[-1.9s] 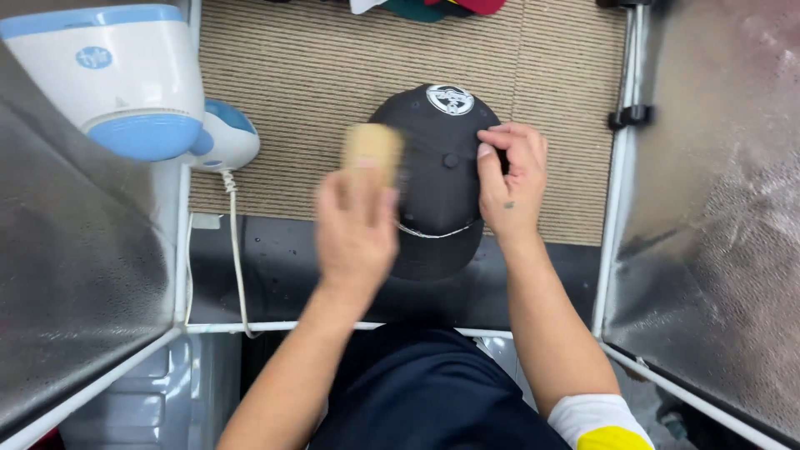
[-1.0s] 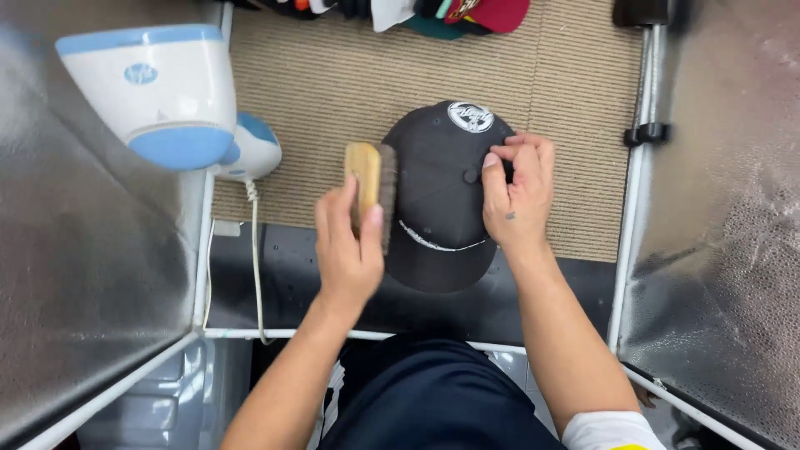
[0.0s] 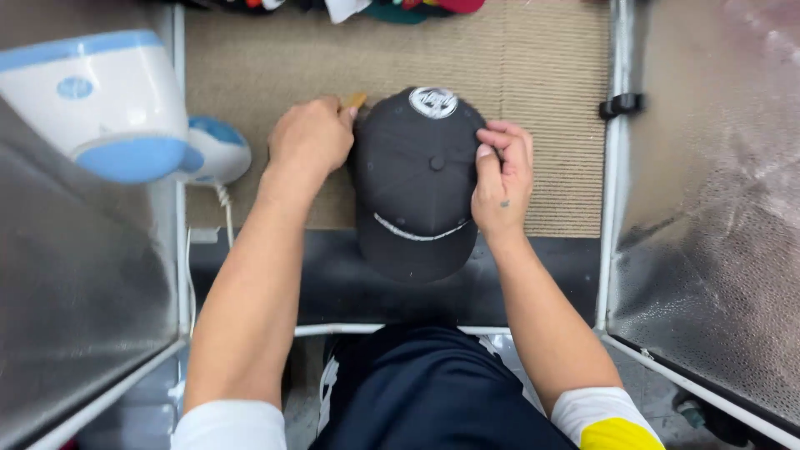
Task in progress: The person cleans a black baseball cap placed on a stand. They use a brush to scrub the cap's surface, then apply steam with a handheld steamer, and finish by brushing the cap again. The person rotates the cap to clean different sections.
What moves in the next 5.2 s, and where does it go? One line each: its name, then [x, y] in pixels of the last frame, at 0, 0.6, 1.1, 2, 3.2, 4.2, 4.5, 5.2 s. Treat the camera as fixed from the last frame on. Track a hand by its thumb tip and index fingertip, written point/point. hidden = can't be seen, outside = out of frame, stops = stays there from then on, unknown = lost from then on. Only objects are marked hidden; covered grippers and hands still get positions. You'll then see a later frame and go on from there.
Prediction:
black baseball cap: [419, 181] [422, 179] [432, 190] [423, 167] [433, 188] [430, 181] [436, 178] [433, 173]
wooden bristle brush: [354, 108] [334, 171] [397, 118] [467, 92] [493, 188] [540, 249] [505, 257] [411, 278]
left hand: [353, 110]/[338, 114] [333, 181]/[320, 167] [408, 149]/[379, 129] [439, 241]/[458, 219] [403, 150]/[412, 126] [397, 142]/[407, 123] stops
right hand: [488, 146]/[482, 136] [489, 144]/[482, 132] [479, 151]/[491, 130] [461, 77]/[456, 80] [507, 221]/[516, 187] [531, 271]/[547, 252] [497, 276]/[512, 255] [420, 290]/[421, 280]

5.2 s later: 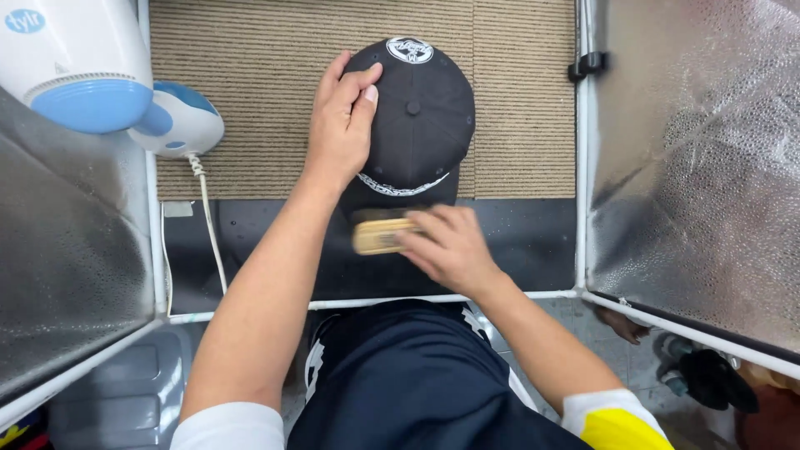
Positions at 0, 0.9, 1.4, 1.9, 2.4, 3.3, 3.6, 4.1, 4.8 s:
black baseball cap: [408, 127] [395, 142] [397, 139] [391, 149] [396, 144] [401, 138] [401, 133] [405, 144] [402, 124]
wooden bristle brush: [391, 234] [511, 115] [500, 111] [387, 3] outside [535, 119] [523, 120] stops
left hand: [369, 92]/[379, 71] [354, 217]/[358, 217] [355, 215]/[358, 216] [360, 214]/[355, 228] [358, 219]/[360, 217] [340, 177]/[315, 163] [349, 149]/[336, 145] [352, 146]/[344, 155] [348, 96]/[328, 83]
right hand: [402, 248]/[402, 235] [468, 163]/[498, 141] [494, 129]/[499, 127] [384, 108]/[402, 78] [462, 88]/[466, 56] [526, 138]/[534, 129] [468, 136]/[462, 128] [464, 135]/[462, 127] [448, 98]/[451, 74]

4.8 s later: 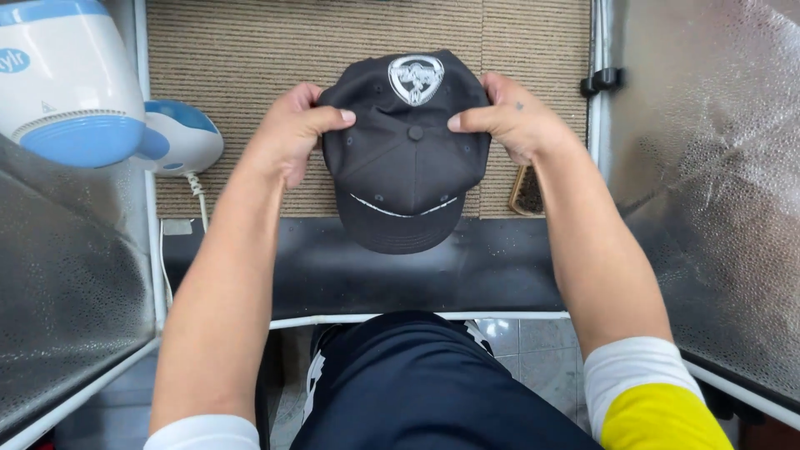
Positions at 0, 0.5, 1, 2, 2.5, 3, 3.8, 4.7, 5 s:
black baseball cap: [405, 148] [406, 149] [421, 146] [530, 70] [408, 172] [398, 196] [400, 221] [413, 223] [398, 203]
left hand: [349, 119]/[329, 105] [350, 114]/[334, 105] [363, 114]/[347, 116] [489, 15]/[490, 24] [331, 162]/[321, 145] [339, 210]/[325, 165] [403, 216]/[399, 211] [334, 192]/[337, 180] [317, 173]/[320, 167]
right hand: [454, 125]/[457, 98] [457, 120]/[474, 95] [462, 97]/[480, 94] [600, 17]/[609, 14] [481, 125]/[485, 138] [457, 168]/[461, 137] [427, 234]/[417, 179] [495, 162]/[465, 150] [491, 194]/[424, 170]

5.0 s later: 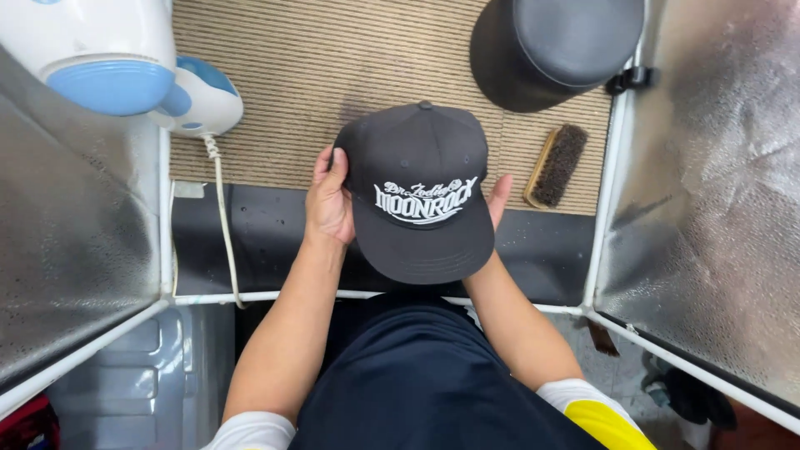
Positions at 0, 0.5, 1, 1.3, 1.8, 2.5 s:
black baseball cap: [416, 190] [416, 203] [420, 209] [430, 127] [417, 157] [415, 187]
left hand: [337, 154]/[340, 148] [331, 152]/[345, 155] [347, 151]/[348, 162] [396, 285]/[375, 196] [366, 220]/[370, 206] [373, 190]/[339, 130]
right hand: [512, 189]/[447, 158] [492, 172]/[456, 155] [485, 179]/[464, 160] [378, 203]/[379, 181] [361, 226]/[380, 174] [394, 146]/[422, 136]

